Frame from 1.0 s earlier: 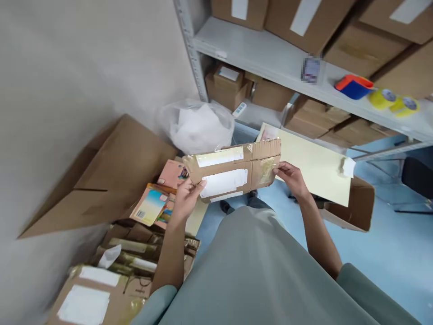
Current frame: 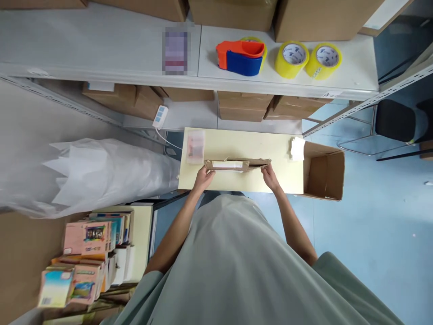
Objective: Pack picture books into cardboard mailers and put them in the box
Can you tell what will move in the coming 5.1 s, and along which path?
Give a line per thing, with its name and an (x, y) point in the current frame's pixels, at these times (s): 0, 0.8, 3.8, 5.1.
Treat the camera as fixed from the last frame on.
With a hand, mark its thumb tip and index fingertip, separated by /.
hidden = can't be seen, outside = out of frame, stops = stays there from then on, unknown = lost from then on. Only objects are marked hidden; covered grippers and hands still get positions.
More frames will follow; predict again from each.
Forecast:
small brown cardboard mailer with white labels: (237, 165) (242, 168) (248, 160) (242, 168)
left hand: (216, 171)/(216, 166) (218, 158)/(220, 154) (231, 156)/(232, 153) (229, 166)/(229, 163)
right hand: (261, 167)/(258, 162) (266, 160)/(262, 155) (272, 158)/(266, 152) (258, 167)/(258, 170)

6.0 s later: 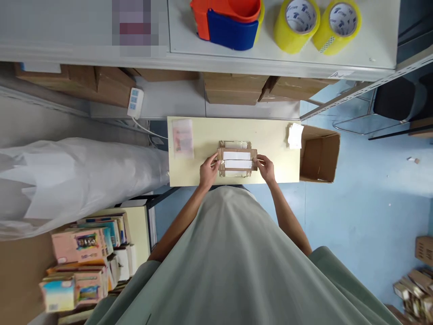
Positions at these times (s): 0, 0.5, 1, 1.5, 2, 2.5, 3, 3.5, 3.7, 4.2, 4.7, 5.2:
small brown cardboard mailer with white labels: (237, 159) (237, 160) (237, 159) (235, 157) (235, 157) (235, 157) (235, 157) (235, 157) (235, 157) (235, 157) (222, 156) (213, 156)
orange and blue tape dispenser: (228, 23) (228, 23) (228, 23) (228, 23) (225, 21) (234, 103) (256, 147) (260, 154) (248, 160) (257, 169) (234, 167) (233, 168)
left hand: (221, 159)/(218, 153) (220, 161)/(221, 151) (221, 163)/(222, 156) (219, 128)/(220, 120) (211, 129)/(219, 119) (182, 147)/(183, 134) (196, 167)/(163, 138) (200, 172)/(188, 175) (198, 165)/(194, 167) (201, 166)/(202, 168) (218, 156)/(219, 161) (225, 166)/(221, 155)
right hand: (254, 158)/(254, 157) (255, 162)/(256, 163) (256, 157)/(258, 162) (271, 101)/(270, 95) (216, 39)/(229, 13) (229, 126)/(236, 106) (251, 164)/(251, 143) (257, 168)/(254, 156) (241, 178)/(249, 157) (243, 173)/(268, 171) (223, 169)/(246, 168) (221, 171)/(245, 169)

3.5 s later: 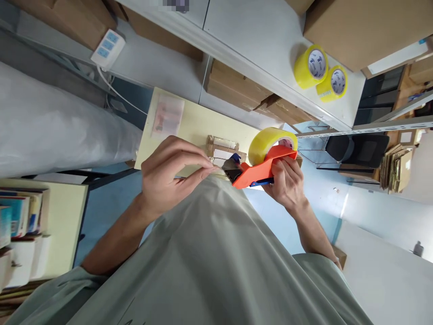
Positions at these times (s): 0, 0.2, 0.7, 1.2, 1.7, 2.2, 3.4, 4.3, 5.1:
small brown cardboard mailer with white labels: (222, 152) (222, 152) (222, 152) (213, 153) (209, 151) (222, 153) (236, 158) (248, 161) (235, 158)
orange and blue tape dispenser: (262, 163) (249, 165) (250, 175) (229, 168) (228, 168) (237, 172) (250, 167) (261, 171) (265, 171)
left hand: (220, 168)/(211, 168) (211, 160)/(204, 160) (190, 157)/(188, 160) (206, 151)/(205, 156) (209, 163)/(206, 151) (219, 165)/(223, 154) (216, 153)/(215, 155) (244, 174)/(243, 153) (236, 159)/(228, 145)
right hand: (258, 175)/(260, 164) (240, 180)/(250, 163) (238, 176)/(259, 179) (219, 168)/(241, 172) (217, 168)/(239, 172) (229, 172)/(249, 174) (247, 167)/(254, 168) (259, 170)/(265, 173) (261, 169)/(269, 173)

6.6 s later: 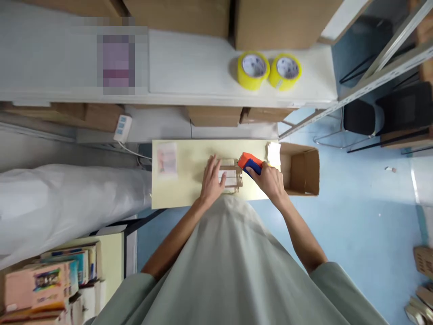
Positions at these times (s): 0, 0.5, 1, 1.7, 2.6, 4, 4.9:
small brown cardboard mailer with white labels: (227, 176) (221, 179) (221, 179) (224, 173) (222, 162) stops
orange and blue tape dispenser: (254, 165) (187, 57) (197, 72) hidden (199, 82) stops
left hand: (226, 171)/(223, 157) (201, 100)/(196, 65) (202, 145)/(204, 127) (215, 177)/(209, 180) (200, 175)/(203, 176) (205, 171)/(203, 170) (212, 181)/(205, 169)
right hand: (249, 168)/(259, 170) (197, 80)/(203, 70) (208, 82)/(203, 68) (233, 176)/(240, 173) (248, 170)/(246, 176) (243, 167)/(241, 170) (237, 180)/(238, 164)

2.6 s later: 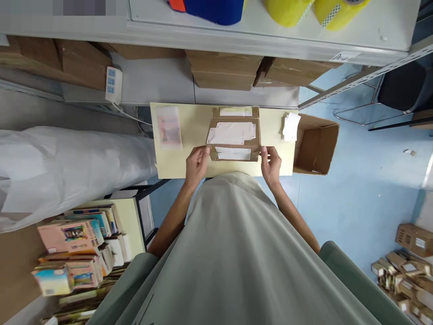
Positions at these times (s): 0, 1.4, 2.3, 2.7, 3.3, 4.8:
picture book wrapped in white foam: (169, 127) (169, 127) (169, 127) (169, 127) (169, 127) (170, 151)
left hand: (207, 149)/(210, 150) (211, 145)/(209, 143) (218, 155)/(211, 142) (220, 155)/(209, 141) (170, 142)/(158, 137) (169, 147)/(148, 123)
right hand: (262, 147)/(258, 154) (256, 143)/(252, 145) (246, 156)/(248, 138) (240, 155)/(249, 139) (194, 148)/(195, 139) (185, 163)/(186, 158)

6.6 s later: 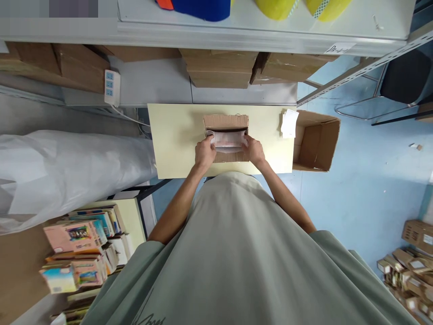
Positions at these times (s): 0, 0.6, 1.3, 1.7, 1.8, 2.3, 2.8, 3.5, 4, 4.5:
small brown cardboard mailer with white labels: (227, 138) (227, 139) (226, 134) (227, 138) (226, 140) (227, 142) (228, 148) (222, 153) stops
orange and blue tape dispenser: (195, 9) (195, 9) (195, 9) (195, 9) (195, 9) (195, 9) (195, 9) outside outside (224, 142)
left hand: (214, 144)/(216, 138) (205, 143)/(210, 135) (212, 144)/(197, 122) (211, 140)/(203, 116) (211, 143)/(207, 125) (210, 143)/(209, 139) (210, 149)/(210, 147) (160, 11)/outside (168, 96)/(169, 79) (144, 148)/(139, 122)
right hand: (243, 144)/(240, 137) (249, 142)/(245, 138) (242, 143)/(251, 127) (241, 137)/(247, 118) (241, 140)/(244, 127) (245, 143)/(244, 139) (245, 149)/(244, 147) outside (183, 32)/outside (211, 163)/(223, 139)

